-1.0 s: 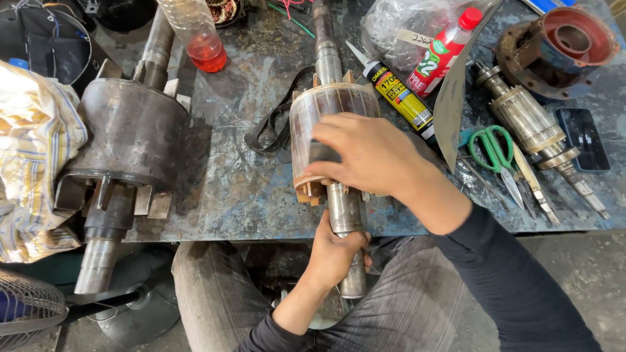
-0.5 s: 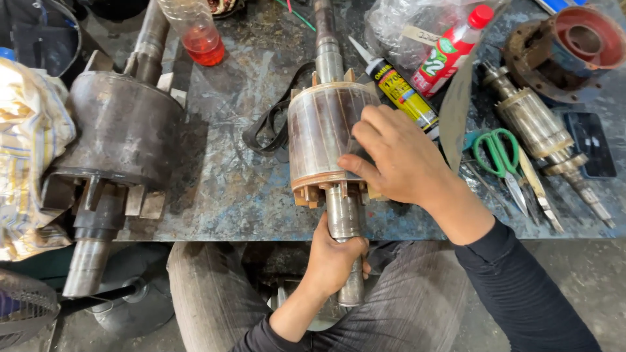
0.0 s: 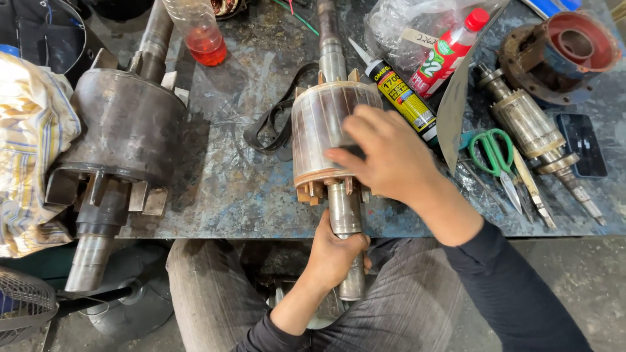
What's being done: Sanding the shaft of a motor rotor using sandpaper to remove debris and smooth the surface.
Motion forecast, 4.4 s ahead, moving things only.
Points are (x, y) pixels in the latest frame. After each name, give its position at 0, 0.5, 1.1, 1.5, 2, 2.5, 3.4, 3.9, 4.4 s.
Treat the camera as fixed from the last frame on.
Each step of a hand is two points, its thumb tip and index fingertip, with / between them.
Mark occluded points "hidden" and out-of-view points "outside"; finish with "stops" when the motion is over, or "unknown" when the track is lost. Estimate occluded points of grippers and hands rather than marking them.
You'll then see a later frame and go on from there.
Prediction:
small folded dark sandpaper piece: (351, 152) (344, 150) (261, 161) (342, 146) (373, 158) (338, 158) (283, 159) (361, 157) (381, 156)
right hand: (329, 157)/(354, 145) (323, 164)/(347, 145) (239, 167)/(271, 152) (318, 156)/(338, 144) (346, 166)/(369, 151) (252, 185)/(265, 167) (272, 161)/(285, 148) (344, 173)/(359, 142) (360, 155)/(344, 122)

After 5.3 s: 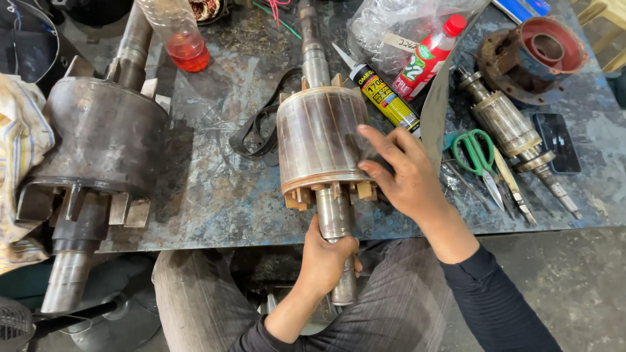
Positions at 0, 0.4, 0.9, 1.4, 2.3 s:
motor rotor with striped core and copper-colored fins: (325, 140) (323, 140) (331, 141) (327, 143) (342, 161)
small folded dark sandpaper piece: (378, 157) (301, 160) (406, 174) (390, 296) (411, 262)
left hand: (357, 239)/(344, 218) (355, 243)/(340, 224) (361, 243)/(345, 226) (334, 226)/(345, 232) (349, 248)/(338, 256)
right hand: (362, 166)/(362, 128) (283, 168)/(277, 134) (397, 173)/(398, 144) (405, 261)/(367, 262) (423, 231)/(393, 225)

